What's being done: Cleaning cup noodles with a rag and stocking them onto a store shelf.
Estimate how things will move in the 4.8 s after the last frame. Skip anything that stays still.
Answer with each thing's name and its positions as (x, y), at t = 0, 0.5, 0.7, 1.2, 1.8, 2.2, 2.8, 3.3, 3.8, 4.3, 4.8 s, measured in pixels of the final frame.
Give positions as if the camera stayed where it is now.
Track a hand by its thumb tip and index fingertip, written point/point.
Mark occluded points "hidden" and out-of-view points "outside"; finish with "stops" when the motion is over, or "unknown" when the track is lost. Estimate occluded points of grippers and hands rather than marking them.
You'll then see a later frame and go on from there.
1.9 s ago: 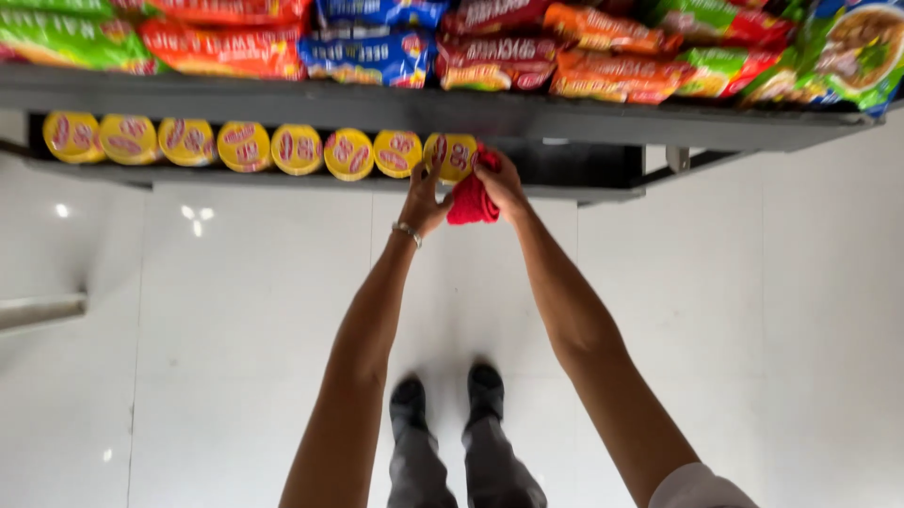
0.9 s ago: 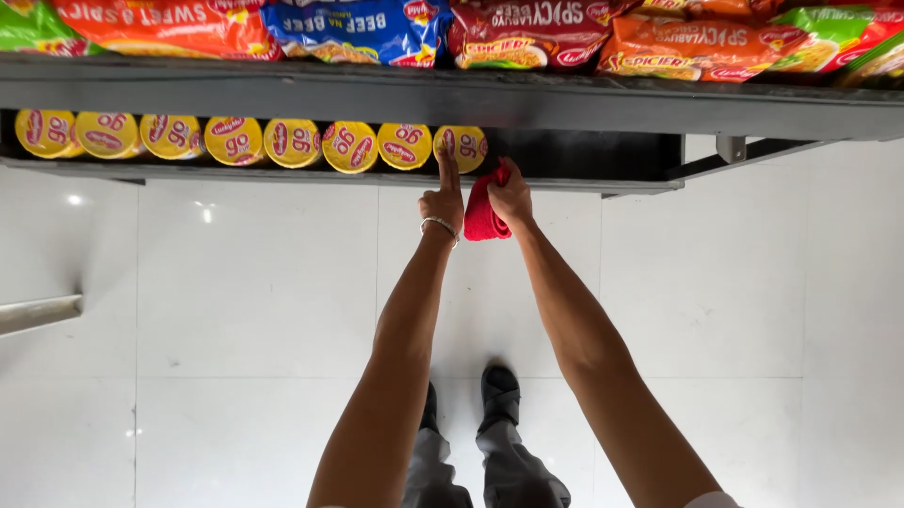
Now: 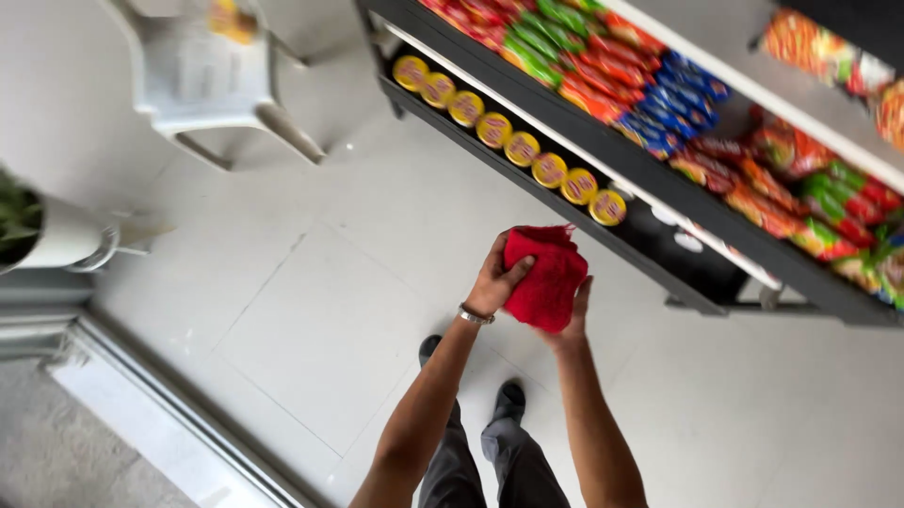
red rag: (545, 277) (233, 254) (154, 238) (67, 22) outside (231, 8) (272, 39) outside outside outside outside
yellow noodle cup: (233, 21) (233, 21) (233, 21) (233, 21) (233, 21) (233, 21) (266, 37) (238, 1) outside outside outside
left hand: (535, 260)/(528, 230) (186, 256)/(143, 225) (100, 237)/(36, 202) (15, 26)/outside outside (209, 26)/(205, 29) (271, 36)/(261, 35) (222, 28)/(230, 10) outside outside outside
right hand: (592, 271)/(558, 256) (236, 247)/(260, 259) (149, 209)/(187, 229) outside/(83, 11) outside outside (263, 16)/(282, 35) outside outside outside outside

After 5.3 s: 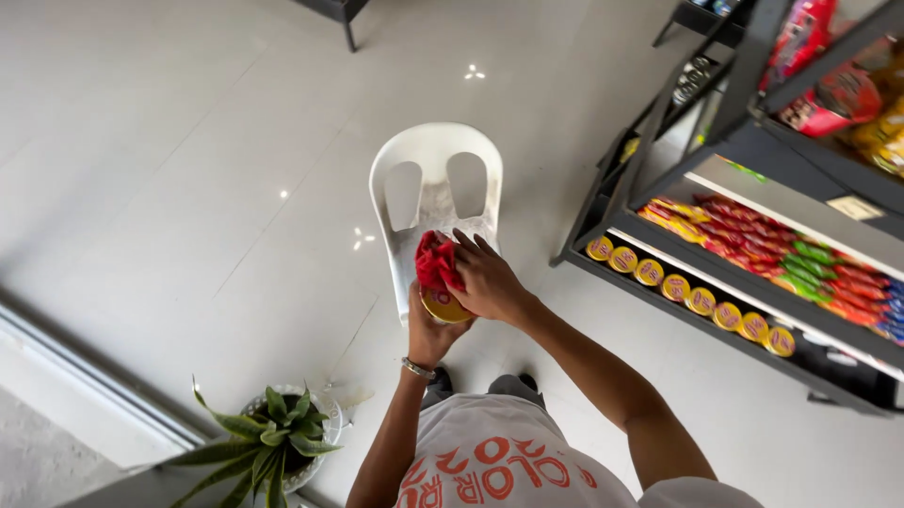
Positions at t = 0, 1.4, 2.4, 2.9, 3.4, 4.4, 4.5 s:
red rag: (438, 262) outside (846, 459) outside outside outside outside
yellow noodle cup: (445, 301) outside (870, 445) outside outside outside outside
left hand: (483, 318)/(433, 273) outside (864, 423)/(887, 424) outside outside outside outside
right hand: (443, 283)/(439, 255) outside (880, 474)/(831, 448) outside/(900, 493) outside outside outside

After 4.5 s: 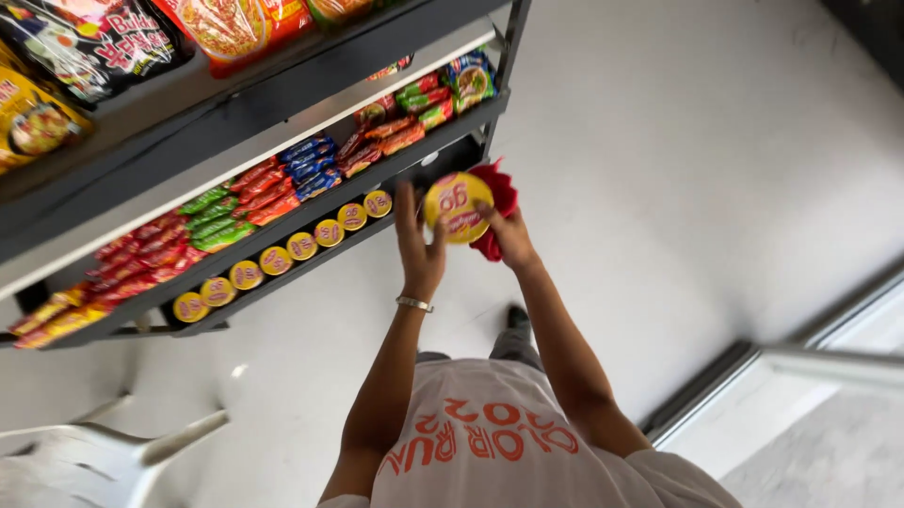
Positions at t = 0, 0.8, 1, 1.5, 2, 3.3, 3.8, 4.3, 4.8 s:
red rag: (497, 198) (441, 227) (429, 216) (422, 191) (418, 181) (414, 215) (359, 373) outside outside
yellow noodle cup: (458, 207) (403, 228) (395, 211) (398, 185) (394, 176) (397, 183) (397, 183) (397, 183) hidden
left hand: (442, 216)/(407, 183) (394, 227)/(382, 228) (394, 214)/(384, 208) (407, 197)/(394, 183) (404, 185)/(394, 175) (405, 215)/(410, 219) (355, 384)/(347, 385) outside outside
right hand: (474, 203)/(480, 193) (419, 221)/(419, 214) (405, 212)/(408, 203) (407, 179)/(407, 174) (403, 172)/(405, 165) (407, 200)/(410, 199) (351, 384)/(317, 354) outside outside

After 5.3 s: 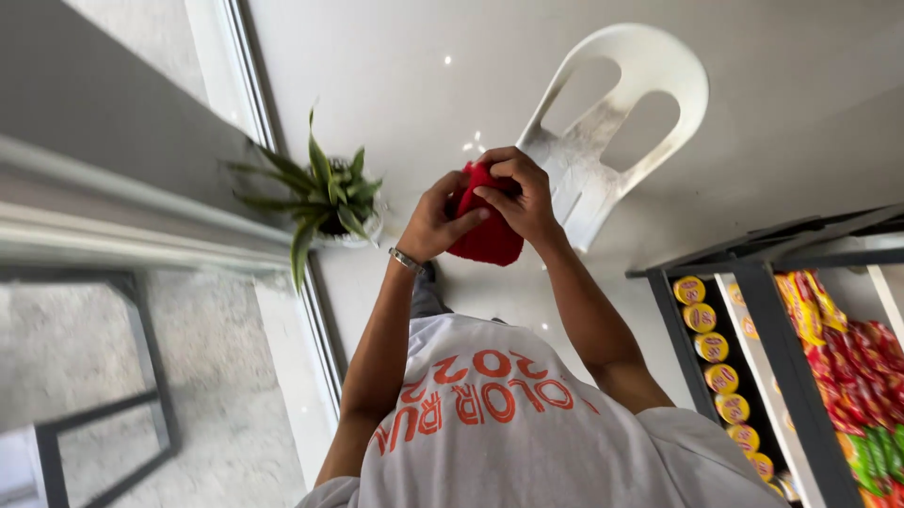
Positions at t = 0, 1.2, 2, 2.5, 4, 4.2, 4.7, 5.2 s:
red rag: (487, 222) (582, 31) outside outside outside outside outside outside
white plastic chair: (586, 155) (594, 183) (568, 208) (631, 164) (753, 120) (781, 103) (793, 81) (793, 81)
left hand: (489, 217)/(479, 192) outside outside outside/(817, 2) outside outside outside outside
right hand: (472, 193)/(490, 184) (626, 56)/(625, 64) (621, 121)/(604, 108) (714, 71)/(692, 71) (868, 34)/(856, 34) outside/(888, 19) outside outside

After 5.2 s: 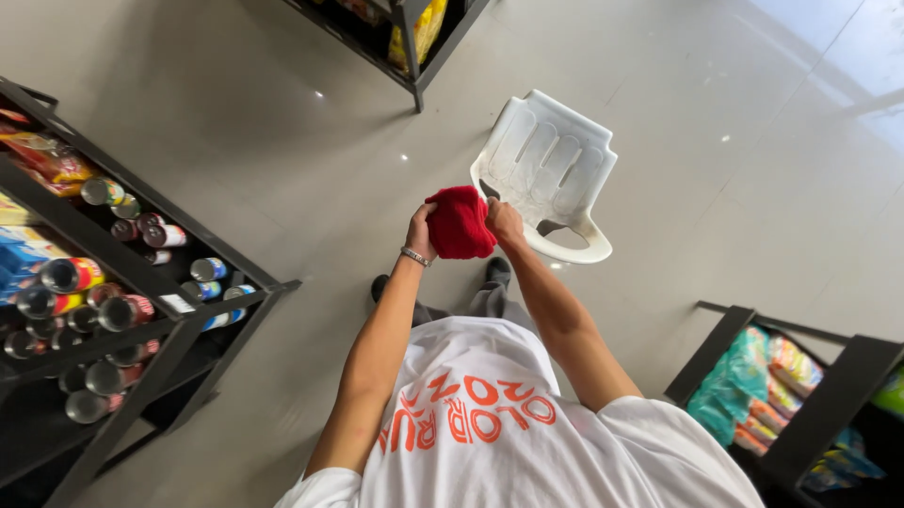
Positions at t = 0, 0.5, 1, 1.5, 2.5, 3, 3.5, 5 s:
red rag: (460, 223) (370, 237) (398, 262) (415, 291) (219, 70) outside outside outside
white plastic chair: (541, 172) (504, 190) (472, 205) (490, 220) (370, 161) (370, 161) hidden hidden
left hand: (439, 197)/(442, 199) (344, 216)/(349, 217) (370, 242)/(375, 244) (387, 276)/(391, 275) (194, 35)/(203, 37) outside outside outside
right hand: (486, 213)/(487, 208) (450, 246)/(452, 240) (453, 295)/(452, 283) (534, 313)/(527, 291) (205, 36)/(215, 36) outside outside outside

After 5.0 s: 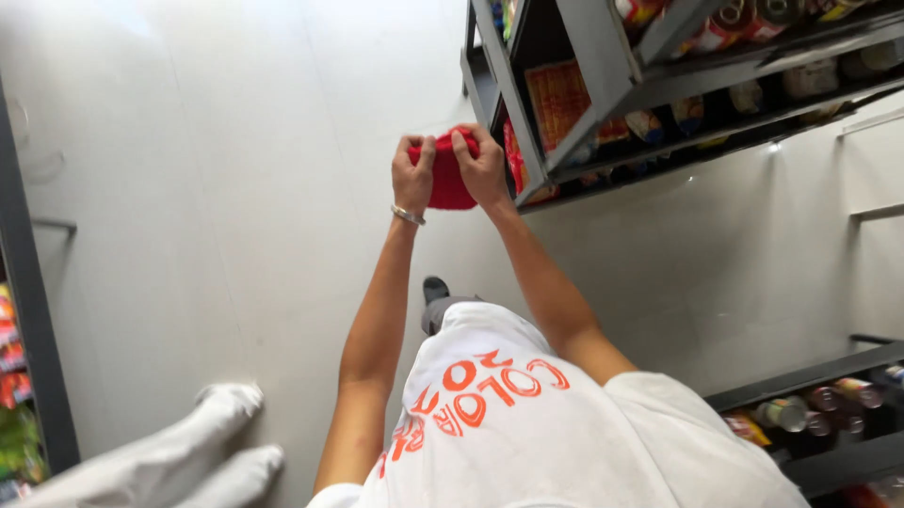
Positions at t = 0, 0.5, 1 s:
red rag: (448, 172) (399, 129) (385, 143)
left hand: (436, 138)/(435, 147) (407, 103)/(401, 111) (411, 122)/(429, 118)
right hand: (451, 134)/(447, 131) (410, 103)/(419, 95) (411, 130)/(425, 122)

